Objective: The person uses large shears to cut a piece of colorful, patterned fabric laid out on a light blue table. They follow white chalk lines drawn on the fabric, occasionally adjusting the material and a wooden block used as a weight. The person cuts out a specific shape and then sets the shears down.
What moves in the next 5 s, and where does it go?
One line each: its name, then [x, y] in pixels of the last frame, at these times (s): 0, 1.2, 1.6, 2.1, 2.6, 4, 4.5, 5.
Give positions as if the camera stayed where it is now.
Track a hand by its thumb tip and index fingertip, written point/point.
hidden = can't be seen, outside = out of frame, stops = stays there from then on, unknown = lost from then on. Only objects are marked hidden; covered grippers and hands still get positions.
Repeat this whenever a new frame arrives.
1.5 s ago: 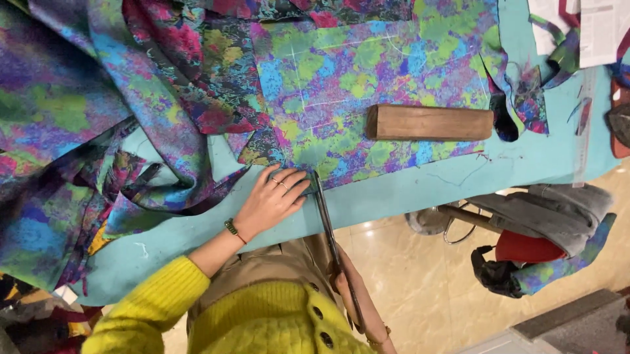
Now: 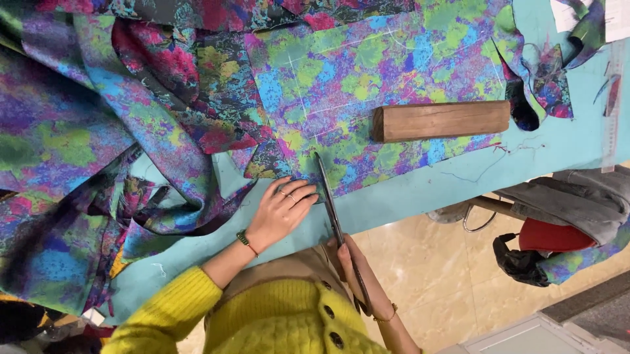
large tailor's shears: [339, 234] [333, 212] [332, 209] [336, 213] [418, 249] [598, 89] [581, 25] outside
left hand: [312, 200]/[317, 196] [311, 201]/[316, 196] [311, 201]/[317, 197] [312, 198]/[317, 196] [345, 214]/[344, 202] [525, 109]/[517, 84] [517, 83]/[497, 61] [513, 82]/[495, 58]
right hand: [339, 244]/[328, 254] [331, 221]/[328, 237] [331, 218]/[327, 234] [335, 221]/[326, 232] [424, 268]/[408, 277] outside/[565, 96] [614, 12]/[562, 39] outside/[535, 5]

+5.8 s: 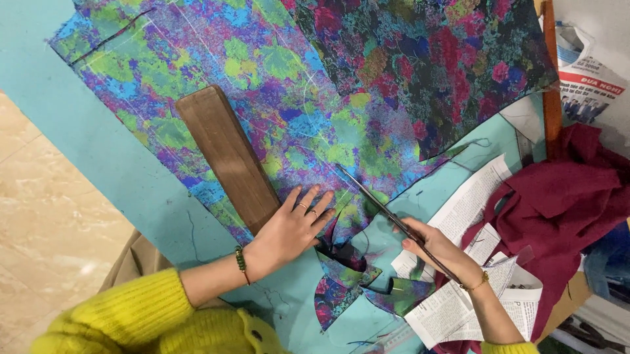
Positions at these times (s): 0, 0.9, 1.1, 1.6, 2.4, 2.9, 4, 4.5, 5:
large tailor's shears: [398, 223] [388, 215] [385, 214] [383, 212] [384, 190] [384, 178] [381, 173] [368, 170] [350, 169]
right hand: [394, 239]/[387, 229] [386, 229]/[392, 237] [382, 227]/[388, 234] [382, 222]/[381, 231] [389, 209]/[381, 214] [399, 189]/[388, 207] [383, 190]/[397, 195] [367, 183]/[389, 190] [349, 187]/[368, 191]

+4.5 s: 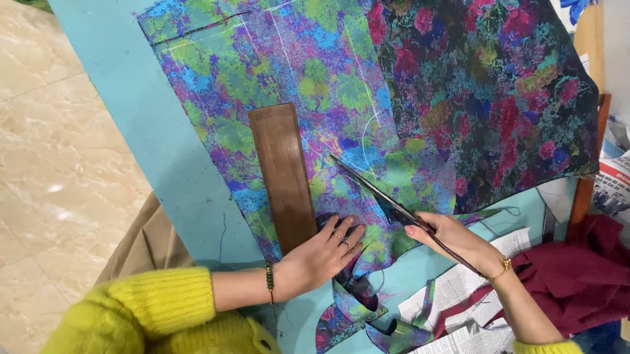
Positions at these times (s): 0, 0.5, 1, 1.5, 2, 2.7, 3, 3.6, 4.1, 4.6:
large tailor's shears: [407, 214] [390, 210] [382, 210] [375, 208] [385, 225] [267, 185] [266, 188] [245, 206] [383, 276] [393, 312]
wooden block weight: [282, 180] [282, 180] [282, 180] [282, 180] [284, 184] [289, 176] [286, 176] [263, 183] [270, 201] [270, 201]
left hand: [337, 270]/[365, 245] [342, 270]/[366, 244] [341, 272]/[365, 245] [340, 271]/[365, 245] [308, 239]/[313, 236] [225, 112]/[223, 90] [227, 111]/[223, 90] [228, 114]/[223, 89] [320, 184]/[324, 172] [362, 208]/[382, 202]
right hand: [403, 227]/[422, 239] [385, 227]/[402, 236] [375, 226]/[395, 238] [368, 220]/[390, 236] [375, 264]/[390, 268] [271, 206]/[296, 206] [276, 210]/[294, 206] [255, 222]/[281, 217] [354, 287]/[369, 289] [367, 319]/[369, 321]

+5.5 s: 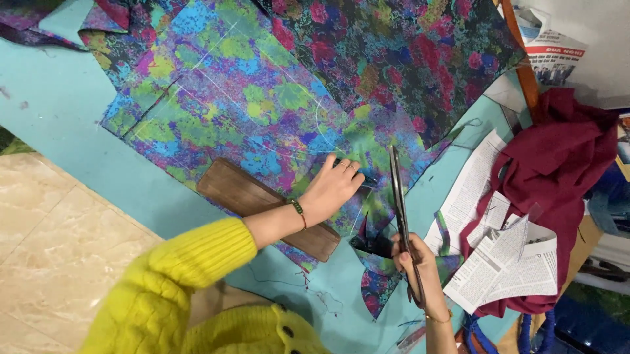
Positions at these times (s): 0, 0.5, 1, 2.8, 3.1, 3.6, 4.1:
large tailor's shears: [404, 228] [407, 237] [409, 239] [339, 180] [332, 178] [319, 171] [306, 168]
left hand: [342, 182]/[356, 177] [342, 185]/[357, 173] [347, 191]/[354, 185] [200, 124]/[198, 117] [208, 130]/[203, 108] stops
right hand: [401, 250]/[390, 241] [403, 257]/[393, 249] [419, 263]/[393, 241] [344, 191]/[346, 174] [334, 187]/[342, 172] [322, 184]/[331, 167] [309, 178]/[326, 193]

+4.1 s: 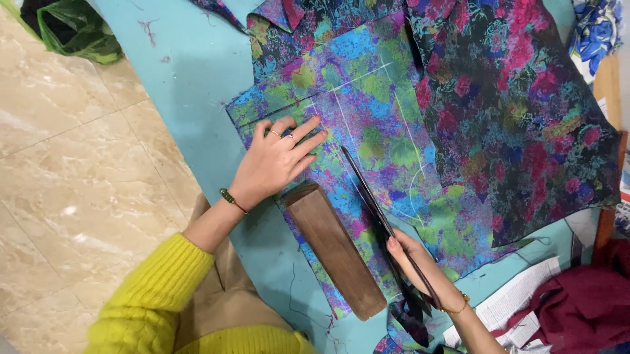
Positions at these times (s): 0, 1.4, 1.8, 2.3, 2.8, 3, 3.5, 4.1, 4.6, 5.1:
large tailor's shears: [386, 225] [371, 199] [370, 196] [364, 184] [366, 185] [385, 199] [354, 262] [340, 260] [340, 263] [336, 210]
wooden block weight: [334, 252] [334, 252] [334, 252] [334, 252] [334, 252] [334, 252] [327, 247] [330, 244] [331, 243] [327, 187]
left hand: [316, 154]/[325, 133] [316, 156]/[314, 123] [315, 156]/[313, 121] [315, 156]/[313, 119] [314, 156]/[312, 119] [315, 157]/[311, 119] [315, 157]/[310, 120] [280, 196]/[283, 180] stops
right hand: [387, 238]/[394, 257] [367, 204]/[366, 217] [367, 203]/[363, 213] [359, 191]/[356, 203] [364, 195]/[360, 208] [372, 220]/[385, 221] [329, 282]/[365, 268] [322, 282]/[355, 279] [332, 277]/[355, 280] [326, 229]/[350, 233]

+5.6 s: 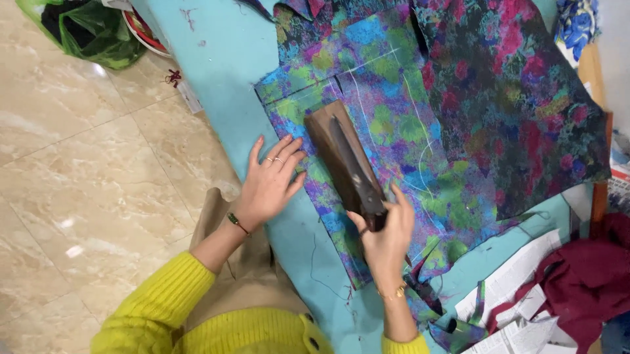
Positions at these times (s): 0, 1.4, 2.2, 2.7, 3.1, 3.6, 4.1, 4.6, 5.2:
large tailor's shears: [365, 192] [393, 339] [384, 331] [384, 331] [381, 323] [378, 315] [371, 304] [364, 290] [363, 287]
left hand: [305, 171]/[303, 156] [354, 285]/[357, 290] [356, 290]/[356, 293] [356, 289]/[356, 294] [356, 291]/[356, 295] [358, 293]/[358, 298] [357, 294]/[358, 296] [358, 296]/[359, 299] [334, 252]/[322, 238]
right hand: [350, 214]/[379, 209] outside/[383, 338] outside/[373, 325] [391, 351]/[371, 343] [387, 340]/[365, 333] [379, 331]/[377, 340] [374, 317]/[371, 330] [368, 305]/[356, 311] [364, 301]/[362, 316]

